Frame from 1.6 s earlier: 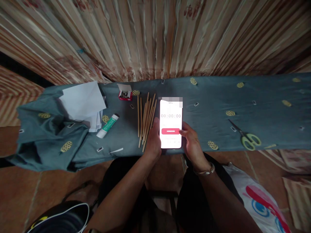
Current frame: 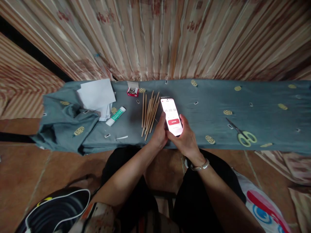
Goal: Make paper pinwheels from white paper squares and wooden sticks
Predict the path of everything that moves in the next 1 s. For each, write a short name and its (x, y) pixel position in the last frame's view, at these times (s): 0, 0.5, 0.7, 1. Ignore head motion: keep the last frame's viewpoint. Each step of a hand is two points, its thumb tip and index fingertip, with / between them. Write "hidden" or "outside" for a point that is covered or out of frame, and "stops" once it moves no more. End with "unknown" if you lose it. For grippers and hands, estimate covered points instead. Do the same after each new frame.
smartphone: (172, 116) (174, 122) (179, 122) (215, 117)
left hand: (164, 112)/(175, 110) (161, 127)/(169, 125) (155, 138)/(164, 136) (153, 148)/(163, 147)
right hand: (166, 131)/(180, 114) (171, 135)/(185, 119) (175, 134)/(191, 120) (209, 129)/(230, 117)

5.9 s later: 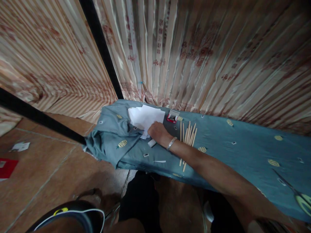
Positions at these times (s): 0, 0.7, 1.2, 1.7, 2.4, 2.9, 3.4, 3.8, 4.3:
white paper square: (152, 116) (161, 119) (267, 130) (220, 153) (223, 157) (213, 152) stops
bunch of wooden sticks: (188, 141) (188, 141) (188, 141) (186, 132) (185, 138) stops
right hand: (152, 132)/(152, 134) (178, 125)/(176, 127) (272, 155)/(266, 144) (214, 167)/(209, 163) (235, 169)/(228, 166) (222, 149)/(216, 148) (219, 147)/(216, 146) stops

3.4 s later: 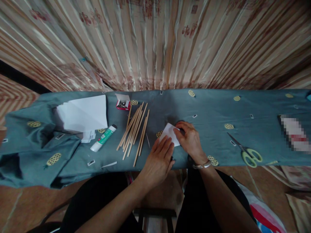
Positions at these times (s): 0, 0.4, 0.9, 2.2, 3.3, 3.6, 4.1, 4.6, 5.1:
white paper square: (169, 135) (169, 135) (169, 135) (175, 136) (172, 138) (207, 121) (185, 136) (178, 140) (175, 146)
left hand: (173, 161)/(174, 145) (172, 161)/(174, 146) (173, 162)/(174, 146) (173, 163)/(173, 146) (155, 172)/(160, 158) (174, 163)/(184, 149) (178, 154)/(189, 150) (171, 151)/(173, 152) (167, 160)/(170, 159)
right hand: (176, 129)/(174, 128) (175, 129)/(174, 128) (176, 128)/(174, 129) (197, 136)/(202, 125) (192, 139)/(190, 138) (223, 134)/(219, 134) (191, 161)/(187, 158) (194, 162)/(186, 153) (191, 156)/(183, 152)

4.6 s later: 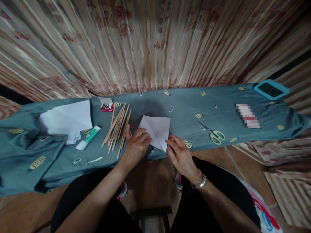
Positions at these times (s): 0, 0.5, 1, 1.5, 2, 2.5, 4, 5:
white paper square: (155, 131) (154, 137) (151, 137) (148, 137) (147, 134) stops
left hand: (150, 141)/(152, 141) (148, 148)/(151, 148) (142, 149)/(146, 146) (140, 146)/(140, 135) (155, 156)/(156, 141) (156, 157)/(155, 141) stops
right hand: (170, 147)/(164, 141) (168, 143)/(162, 142) (163, 139)/(162, 140) (158, 132)/(160, 134) (157, 128)/(159, 133) (157, 128)/(159, 132) (157, 130)/(158, 132) (154, 135)/(158, 124)

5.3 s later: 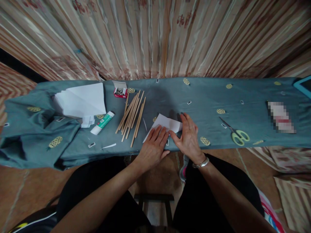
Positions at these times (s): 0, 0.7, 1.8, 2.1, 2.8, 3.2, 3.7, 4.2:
white paper square: (164, 124) (165, 125) (164, 127) (164, 128) (184, 129) (183, 126) (175, 110) (171, 107)
left hand: (169, 152)/(168, 133) (168, 152)/(168, 134) (145, 165)/(149, 150) (147, 164)/(149, 148) (170, 132)/(170, 132) (168, 123)/(168, 124) (163, 114)/(162, 115) (158, 111)/(157, 113)
right hand: (170, 130)/(180, 114) (187, 128)/(194, 115) (181, 129)/(180, 122) (183, 129)/(181, 127) (201, 119)/(201, 114) (183, 125)/(182, 123) (233, 124)/(232, 120) (241, 137)/(238, 133)

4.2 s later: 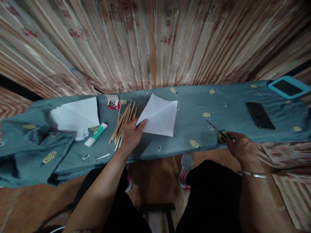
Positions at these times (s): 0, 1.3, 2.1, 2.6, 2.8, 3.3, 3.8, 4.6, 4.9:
white paper square: (158, 115) (145, 107) (152, 111) (151, 111) (151, 111) (151, 111) (155, 115) stops
green-handled scissors: (220, 133) (171, 145) (169, 144) stops
left hand: (147, 120)/(147, 121) (134, 114)/(133, 118) (140, 117)/(138, 121) (139, 116)/(138, 121) (139, 116)/(138, 120) (139, 116)/(137, 121) (143, 119)/(142, 123) stops
right hand: (227, 137)/(225, 133) (170, 153)/(161, 143) (166, 151)/(159, 146) (165, 154)/(159, 147) (165, 153)/(159, 147) (163, 153)/(158, 147) stops

